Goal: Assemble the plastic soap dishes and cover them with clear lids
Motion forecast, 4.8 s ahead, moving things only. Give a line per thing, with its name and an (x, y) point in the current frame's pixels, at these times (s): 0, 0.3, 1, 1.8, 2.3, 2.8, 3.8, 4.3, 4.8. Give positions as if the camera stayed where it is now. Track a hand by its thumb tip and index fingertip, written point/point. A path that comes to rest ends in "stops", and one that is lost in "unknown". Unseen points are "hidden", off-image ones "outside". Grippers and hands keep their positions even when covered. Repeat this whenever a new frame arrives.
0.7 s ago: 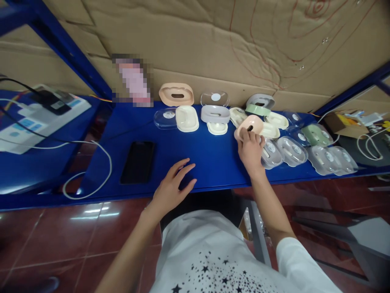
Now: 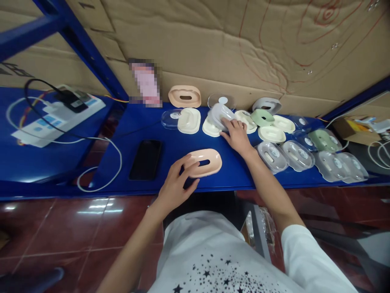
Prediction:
peach slotted soap dish: (203, 163) (199, 166) (203, 162) (200, 168) (215, 157) (204, 158) (200, 161) (197, 159) (195, 160)
gray slotted soap dish: (222, 116) (206, 151) (234, 136) (239, 140) stops
cream soap dish tray: (211, 127) (211, 127) (211, 127) (209, 151) (214, 157) (203, 159) (201, 161) hidden hidden
clear lid with round sticker: hidden (245, 120) (245, 120) (245, 120) (245, 120) (245, 120) (221, 137) (203, 151) (197, 157)
left hand: (196, 178)/(200, 163) (196, 176)/(186, 154) (196, 177)/(200, 168) (193, 183)/(195, 178) (206, 169)/(210, 164) (195, 174)/(195, 167) (193, 174)/(195, 168) (193, 173)/(190, 156) (195, 173)/(190, 154)
right hand: (223, 131)/(223, 119) (217, 162)/(209, 156) (239, 146)/(234, 140) (230, 158)/(220, 158) (224, 168)/(219, 159) (261, 126)/(261, 111) unknown

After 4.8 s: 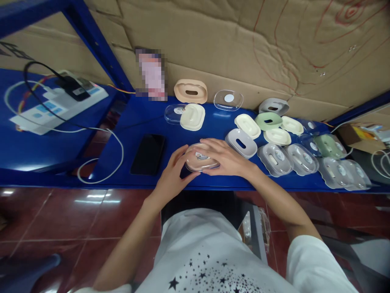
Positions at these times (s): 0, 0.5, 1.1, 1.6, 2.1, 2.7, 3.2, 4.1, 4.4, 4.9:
gray soap dish with clear lid: (275, 160) (275, 160) (275, 160) (275, 160) (275, 160) (275, 160) (262, 159) (257, 155) stops
gray soap dish with clear lid: (302, 159) (302, 159) (302, 159) (302, 159) (302, 159) (292, 155) (284, 153) stops
peach slotted soap dish: (202, 159) (204, 159) (283, 168) (347, 142) (345, 143) stops
gray slotted soap dish: (241, 143) (241, 143) (241, 143) (241, 143) (241, 143) (241, 143) (241, 143) (197, 161) (199, 162) (212, 145)
clear lid with round sticker: (202, 155) (204, 157) (284, 166) (347, 140) (346, 142) stops
cream soap dish tray: (277, 137) (277, 137) (277, 137) (277, 137) (277, 137) (277, 137) (277, 137) (277, 137) (280, 133) (257, 147)
clear lid with round sticker: (311, 146) (311, 146) (311, 146) (311, 146) (311, 146) (311, 146) (311, 146) (303, 144) stops
left hand: (198, 171)/(195, 151) (198, 173)/(197, 154) (198, 172)/(198, 154) (197, 170)/(199, 159) (197, 170)/(199, 161) (197, 171)/(199, 162) (208, 170)/(214, 158) (195, 176)/(199, 165) (194, 177)/(202, 167) (192, 165)/(201, 150)
right hand: (204, 171)/(193, 150) (206, 175)/(198, 152) (277, 181)/(298, 164) (339, 144)/(357, 137) (334, 145)/(359, 138) (286, 143)/(283, 139) (250, 171)/(251, 153) (299, 144)/(298, 138) (281, 141)/(278, 135) (252, 166)/(247, 160)

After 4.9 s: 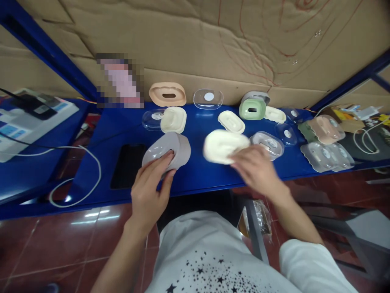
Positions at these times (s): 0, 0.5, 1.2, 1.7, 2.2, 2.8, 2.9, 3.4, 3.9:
gray slotted soap dish: (166, 153) (192, 163) (190, 164) (185, 165) (181, 166) (181, 164) (181, 164) (181, 162) (197, 131)
cream soap dish tray: (225, 146) (209, 155) (192, 165) (188, 165) (184, 165) hidden hidden hidden hidden
clear lid with round sticker: (208, 98) (208, 98) (208, 98) (207, 98) (191, 152) (188, 160) (188, 160) (187, 159) (198, 128)
left hand: (172, 172)/(176, 156) (194, 176)/(206, 166) (186, 181)/(194, 172) (185, 178)/(187, 164) (185, 177)/(176, 154) (186, 179)/(178, 154) (187, 178)/(178, 153) (186, 177)/(177, 154) (181, 174)/(177, 154)
right hand: (236, 163)/(231, 158) (223, 175)/(217, 166) (215, 168)/(205, 163) (216, 105)/(216, 87) (199, 150)/(192, 142) (200, 173)/(185, 166) (199, 171)/(185, 163) (202, 170)/(185, 164) (207, 141)/(197, 128)

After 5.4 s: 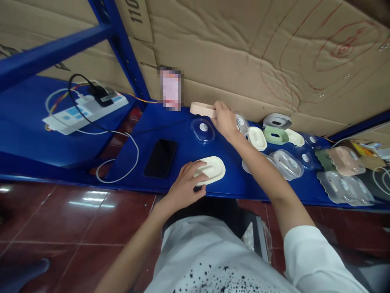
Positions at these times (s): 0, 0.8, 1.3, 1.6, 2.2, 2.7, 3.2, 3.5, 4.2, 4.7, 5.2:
gray soap dish with clear lid: (256, 164) (256, 164) (256, 164) (256, 164) (256, 164) (256, 164) (256, 164) (256, 164) (213, 152) (204, 142) (204, 142)
cream soap dish tray: (210, 170) hidden hidden (206, 166) (203, 166) hidden hidden hidden hidden hidden hidden
peach slotted soap dish: (204, 110) (216, 170) (212, 167) (206, 166) (202, 167) (206, 163) (203, 157) (218, 129) (217, 125) stops
clear lid with round sticker: (203, 130) (203, 130) (203, 130) (202, 130) (217, 147) (206, 160) (203, 156) (218, 127) (217, 123) stops
cream soap dish tray: (257, 138) (257, 138) (257, 138) (257, 138) (257, 138) (257, 138) (257, 138) (257, 138) (260, 135) (235, 170) (227, 172)
green slotted soap dish: (276, 136) (276, 136) (276, 136) (276, 136) (276, 136) (276, 136) (276, 136) (276, 136) (276, 136) (277, 135) (248, 147)
left hand: (202, 184)/(207, 182) (206, 182)/(210, 163) (207, 181)/(210, 167) (203, 178)/(203, 170) (196, 174)/(197, 165) (204, 173)/(192, 151) (200, 170)/(191, 149) (199, 170)/(197, 153) (208, 177)/(218, 163) (224, 178)/(231, 171) (216, 182)/(220, 174)
right hand: (215, 115)/(213, 110) (224, 185)/(209, 176) (217, 183)/(206, 175) (208, 148)/(203, 138) (216, 158)/(219, 137) (212, 174)/(206, 153) (209, 167)/(203, 148) (221, 153)/(219, 136) (251, 153)/(253, 141) (269, 148)/(266, 139) (263, 154)/(261, 146)

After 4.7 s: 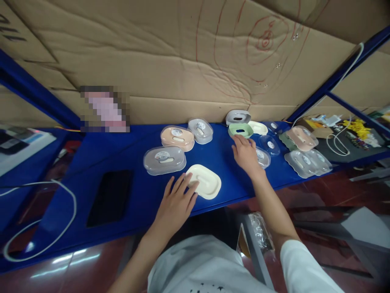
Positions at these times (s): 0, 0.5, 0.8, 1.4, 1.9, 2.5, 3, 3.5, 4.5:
cream soap dish tray: (204, 181) (195, 186) (196, 187) (194, 183) (194, 183) (194, 183) hidden hidden hidden
green slotted soap dish: (240, 130) (212, 152) (209, 155) (194, 181) (194, 182) (194, 182) hidden hidden hidden
gray slotted soap dish: (238, 117) (238, 117) (238, 117) (238, 117) (238, 117) (225, 127) (193, 181) (196, 181) (197, 182)
left hand: (194, 194)/(201, 182) (186, 200)/(189, 191) (186, 201)/(189, 195) (185, 198)/(183, 181) (186, 199)/(188, 187) (184, 198)/(188, 186) (185, 199)/(185, 181) (186, 199)/(188, 186) (188, 199)/(186, 180)
right hand: (234, 146)/(230, 138) (225, 157)/(223, 148) (222, 171)/(227, 153) (204, 192)/(198, 185) (226, 148)/(220, 138) (231, 134)/(229, 127) (193, 200)/(186, 189) (196, 200)/(186, 190) (207, 199)/(200, 188)

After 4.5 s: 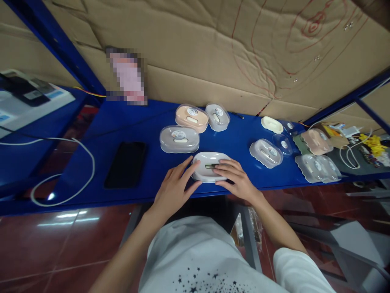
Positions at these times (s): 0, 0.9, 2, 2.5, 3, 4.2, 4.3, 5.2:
green slotted soap dish: hidden hidden (205, 169) (204, 168) (204, 168) (236, 138) stops
gray slotted soap dish: (211, 166) (206, 166) (234, 138) (234, 134) (234, 134) (233, 133) (231, 133) (209, 166)
clear lid with round sticker: (283, 145) (283, 145) (283, 145) (284, 139) (294, 133) (237, 136) stops
left hand: (199, 180)/(200, 162) (199, 183)/(189, 156) (199, 183)/(202, 168) (196, 182)/(200, 168) (196, 180)/(191, 157) (198, 181)/(202, 164) (203, 180)/(210, 170) (200, 184)/(203, 174)
right hand: (216, 184)/(211, 172) (213, 184)/(214, 172) (239, 147)/(234, 141) (275, 137)/(282, 137) (288, 136)/(292, 128) (238, 140)/(233, 135) (235, 141)/(232, 136) (241, 162)/(238, 150)

